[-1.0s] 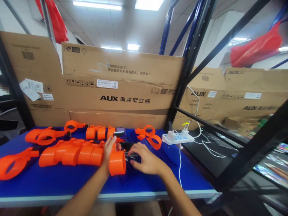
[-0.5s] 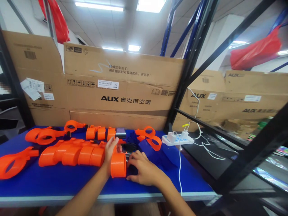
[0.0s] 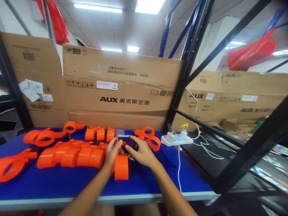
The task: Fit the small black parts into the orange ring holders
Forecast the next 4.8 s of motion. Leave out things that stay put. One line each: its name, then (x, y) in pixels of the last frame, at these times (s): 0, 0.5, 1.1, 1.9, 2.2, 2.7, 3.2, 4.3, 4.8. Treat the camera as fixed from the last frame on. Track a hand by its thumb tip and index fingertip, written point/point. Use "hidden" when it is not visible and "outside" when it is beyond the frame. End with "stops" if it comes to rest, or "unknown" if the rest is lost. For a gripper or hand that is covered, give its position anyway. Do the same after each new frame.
orange ring holder: (122, 165) (124, 168) (123, 166) (124, 167) (123, 168) (123, 169) (122, 171) (119, 164) (121, 167)
left hand: (122, 140)/(121, 139) (125, 142)/(124, 143) (122, 140)/(122, 143) (126, 141)/(125, 142) (126, 141)/(125, 142) (125, 142)/(125, 145) (125, 142)/(124, 146) (118, 138)/(117, 147) (121, 137)/(123, 147)
right hand: (129, 145)/(127, 136) (129, 145)/(126, 135) (128, 146)/(127, 135) (130, 148)/(127, 138) (130, 149)/(126, 139) (129, 148)/(128, 141) (130, 147)/(127, 142) (135, 134)/(137, 132) (129, 140)/(127, 134)

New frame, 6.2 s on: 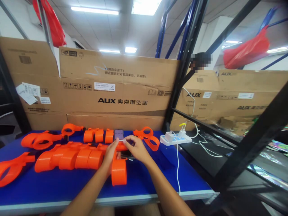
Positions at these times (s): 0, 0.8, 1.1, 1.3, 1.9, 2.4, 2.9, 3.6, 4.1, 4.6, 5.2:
orange ring holder: (119, 169) (119, 164) (112, 163) (107, 162) (116, 164) (123, 156) (130, 153) (104, 158) (97, 159) stops
orange ring holder: (82, 158) (82, 158) (82, 158) (82, 158) (82, 158) (82, 158) (79, 155) (78, 151) (76, 145) (100, 152) (127, 151)
small black plate: hidden hidden hidden hidden hidden hidden hidden hidden hidden (118, 136) (129, 131)
thin metal blade strip: (122, 140) (123, 135) (134, 134) hidden hidden hidden hidden hidden hidden hidden hidden
left hand: (119, 138)/(122, 147) (118, 139)/(117, 138) unknown
right hand: (124, 141)/(123, 141) (128, 136)/(129, 137) (137, 135)/(137, 136) (130, 150)/(129, 151) (129, 149)/(127, 150) (124, 162)/(123, 144) (132, 157)/(131, 142) (103, 157)/(104, 149) (95, 158)/(98, 150) (117, 139)/(116, 134) (128, 136)/(129, 128)

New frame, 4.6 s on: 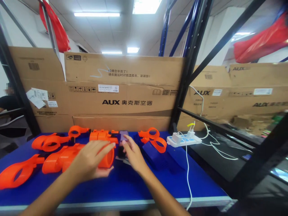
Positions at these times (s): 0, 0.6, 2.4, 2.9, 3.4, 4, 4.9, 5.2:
orange ring holder: (106, 156) (133, 155) (124, 161) (115, 156) (123, 160) (131, 168) stops
small black plate: (123, 138) (134, 133) (124, 134) (118, 132) (122, 132) (130, 141) stops
left hand: (108, 162)/(114, 145) (130, 136)/(131, 135) (121, 135)/(127, 143) (112, 134)/(120, 137) (118, 135)/(123, 141) (129, 142)/(129, 142) stops
right hand: (122, 142)/(121, 136) (133, 138)/(134, 130) (135, 144)/(134, 148) (129, 158)/(130, 164) (134, 144)/(130, 144) (135, 147)/(134, 137) (136, 148)/(133, 137) (136, 147)/(132, 139)

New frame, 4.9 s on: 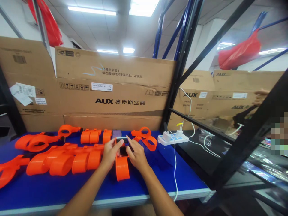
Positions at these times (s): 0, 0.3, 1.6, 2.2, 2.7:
left hand: (123, 139)/(122, 141) (123, 139)/(122, 142) (116, 135)/(116, 142) (117, 136)/(117, 141) (117, 136)/(117, 138)
right hand: (128, 146)/(125, 135) (128, 145)/(124, 137) (131, 129)/(130, 129) (130, 127)/(128, 128) (119, 137)/(117, 133)

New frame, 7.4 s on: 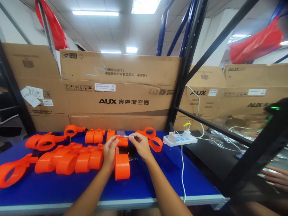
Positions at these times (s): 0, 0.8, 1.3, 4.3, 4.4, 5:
orange ring holder: (122, 164) (119, 162) (117, 161) hidden hidden (42, 169)
orange ring holder: (72, 130) (72, 130) (72, 130) (87, 114) (90, 115) (128, 132)
thin metal blade strip: (125, 136) (133, 137) hidden hidden hidden hidden
right hand: (129, 137)/(129, 138) (135, 137)/(135, 138) (125, 152)/(126, 153) unknown

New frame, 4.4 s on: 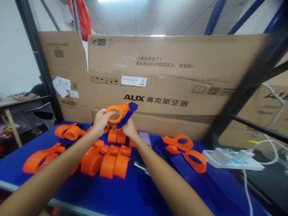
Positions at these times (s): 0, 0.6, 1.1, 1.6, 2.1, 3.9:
orange ring holder: (116, 113) (166, 145) (160, 171) (158, 176) (158, 177) (152, 169)
left hand: (116, 110)/(111, 113) (159, 138)/(158, 132) (155, 143)/(153, 143) (156, 146)/(152, 147) (157, 147)/(153, 146) (145, 140)/(145, 146)
right hand: (124, 121)/(121, 116) (172, 131)/(168, 129) (162, 146)/(160, 147) (161, 151)/(161, 157) (161, 153)/(164, 159) (170, 148)/(171, 139)

